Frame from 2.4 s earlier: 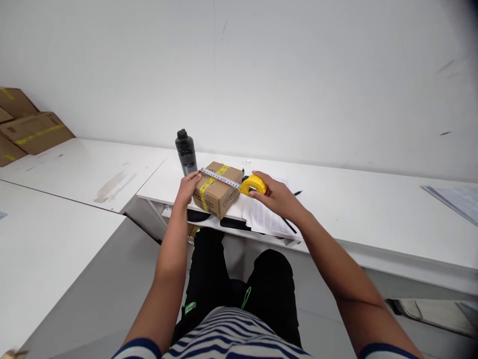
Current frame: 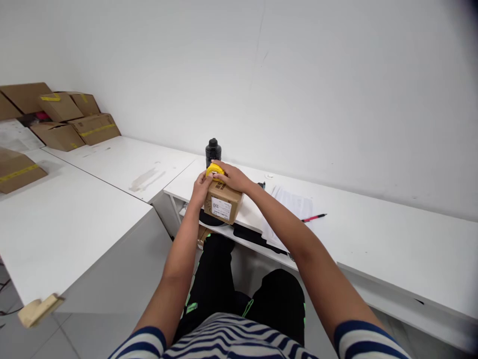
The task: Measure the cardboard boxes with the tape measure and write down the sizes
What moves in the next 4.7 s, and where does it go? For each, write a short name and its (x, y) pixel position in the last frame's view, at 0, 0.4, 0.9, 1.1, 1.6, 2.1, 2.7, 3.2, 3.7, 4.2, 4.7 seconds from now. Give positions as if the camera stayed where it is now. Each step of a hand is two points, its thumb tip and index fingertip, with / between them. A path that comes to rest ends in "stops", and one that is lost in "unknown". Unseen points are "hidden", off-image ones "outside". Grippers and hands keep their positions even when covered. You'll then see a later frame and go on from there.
small cardboard box with yellow tape: (223, 200) (229, 202) (228, 206) (230, 207) (230, 206) (236, 200) (235, 198) (234, 197) (236, 197) (228, 194) (243, 206)
yellow tape measure: (214, 172) (220, 173) (223, 175) (222, 176) (225, 177) (269, 197) (330, 236) (330, 240) (278, 200) (266, 201) (262, 180)
left hand: (212, 174)/(211, 171) (206, 178)/(214, 179) (214, 185)/(215, 180) (213, 186)/(214, 180) (214, 186)/(217, 181) (219, 186)/(222, 181) (219, 185)/(221, 180) (218, 184)/(221, 179) (219, 185)/(222, 179) (206, 181)/(211, 177) (226, 197)/(224, 186)
right hand: (216, 175)/(211, 161) (221, 176)/(218, 161) (221, 181)/(221, 163) (221, 181)/(220, 165) (224, 181)/(222, 166) (264, 203)/(274, 186) (319, 244)/(365, 229) (320, 248)/(363, 230) (280, 200)/(288, 194) (271, 200)/(267, 200) (256, 181)/(273, 177)

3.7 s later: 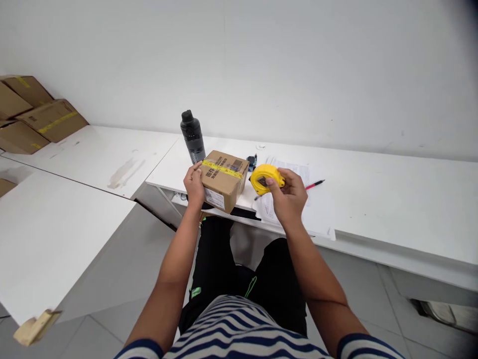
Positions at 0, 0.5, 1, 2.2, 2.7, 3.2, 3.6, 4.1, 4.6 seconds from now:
small cardboard box with yellow tape: (223, 179) (214, 177) (231, 188) (214, 160) stops
yellow tape measure: (267, 179) (253, 183) (247, 158) (274, 179) (278, 182) stops
red and black pen: (314, 184) (314, 184) (314, 184) (314, 184) (307, 178) (342, 199) (339, 197) stops
left hand: (199, 171)/(202, 163) (184, 168)/(189, 162) (207, 185)/(203, 172) (274, 192)/(270, 176) (276, 192)/(270, 169) (278, 192)/(270, 171) (277, 192)/(272, 173) (267, 194)/(275, 178) (265, 192)/(274, 180)
right hand: (269, 180)/(278, 170) (258, 181)/(255, 180) (239, 161)/(259, 153) (276, 174)/(280, 174) (329, 181)/(324, 179) (320, 194)/(311, 196) (315, 197)/(311, 202) stops

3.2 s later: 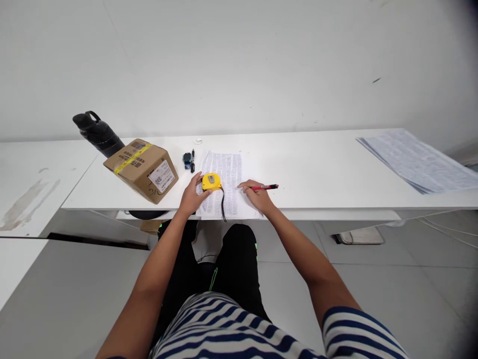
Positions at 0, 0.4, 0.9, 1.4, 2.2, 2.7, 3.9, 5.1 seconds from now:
red and black pen: (259, 187) (259, 185) (256, 185) (257, 184) (256, 187) (256, 187) (243, 183) (224, 178)
left hand: (212, 191)/(202, 171) (212, 191)/(205, 173) (204, 195)/(208, 178) (202, 193)/(208, 180) (196, 188)/(193, 174) (196, 188)/(188, 173) (191, 191)/(192, 180) (87, 145)/(96, 141)
right hand: (244, 186)/(239, 189) (243, 189)/(242, 193) (242, 190)/(241, 195) (243, 190)/(242, 195) (244, 191)/(244, 196) (243, 190)/(244, 197) (249, 183)/(254, 172) (215, 202)/(225, 182)

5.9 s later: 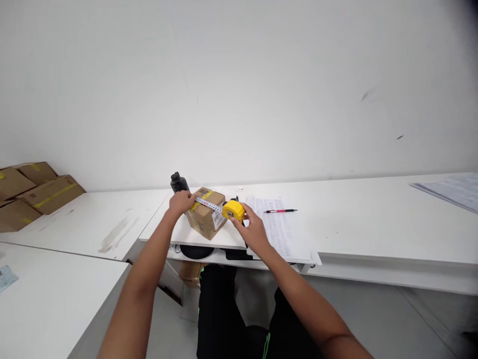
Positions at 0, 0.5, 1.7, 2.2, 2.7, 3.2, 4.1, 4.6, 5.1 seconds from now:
small cardboard box with yellow tape: (206, 212) (206, 212) (206, 212) (206, 212) (206, 212) (206, 212) (210, 215) (209, 222) (217, 228)
yellow tape measure: (234, 210) (222, 208) (226, 212) (225, 209) (224, 202) (224, 203) (251, 221) (225, 210) (191, 208)
left hand: (195, 195)/(193, 201) (195, 195)/(192, 197) (199, 193)/(194, 199) (200, 193)/(195, 200) (200, 192)/(195, 200) (200, 192)/(195, 200) (215, 220)/(199, 203) (191, 233)/(183, 219) (193, 220)/(191, 211)
right hand: (232, 217)/(235, 203) (221, 216)/(224, 201) (224, 219)/(228, 208) (223, 216)/(225, 203) (221, 209)/(225, 197) (221, 210)/(225, 198) (246, 221)/(246, 218) (219, 214)/(225, 207) (189, 214)/(187, 200)

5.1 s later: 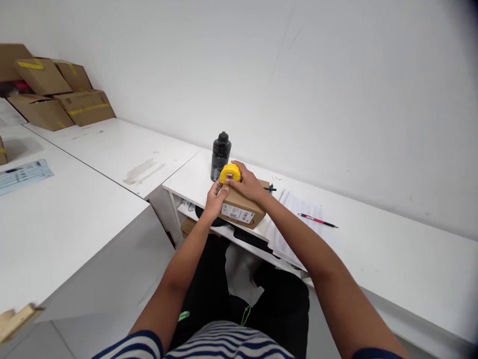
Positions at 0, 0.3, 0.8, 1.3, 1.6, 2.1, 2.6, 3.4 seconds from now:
small cardboard box with yellow tape: (243, 204) (244, 208) (242, 198) (241, 202) (241, 205) (237, 181) stops
yellow tape measure: (230, 175) (234, 178) (302, 203) (252, 180) (239, 177) (316, 304) (302, 258) (303, 208)
red and black pen: (318, 220) (318, 220) (318, 220) (318, 220) (318, 220) (318, 220) (318, 220) (348, 240)
left hand: (228, 188)/(224, 177) (228, 187)/(230, 180) (226, 184)/(228, 176) (225, 186)/(228, 178) (225, 186)/(228, 178) (236, 186)/(221, 175) (308, 257)/(298, 250) (308, 212)/(296, 200)
right hand: (227, 180)/(228, 164) (233, 183)/(235, 163) (300, 210)/(305, 191) (249, 188)/(251, 174) (237, 184)/(240, 175) (332, 313)/(308, 294) (321, 270)/(305, 252) (341, 228)/(334, 225)

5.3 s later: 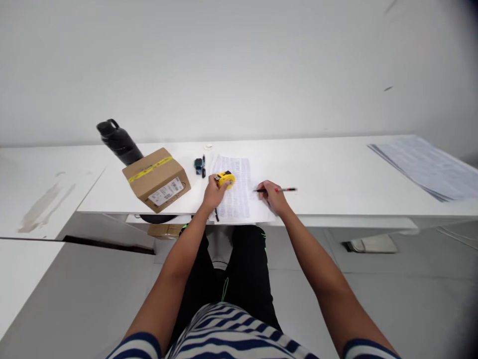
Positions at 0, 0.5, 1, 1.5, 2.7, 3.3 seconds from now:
right hand: (265, 179)/(258, 190) (263, 184)/(259, 195) (256, 188)/(256, 197) (256, 189)/(256, 198) (259, 189)/(260, 198) (261, 188)/(263, 198)

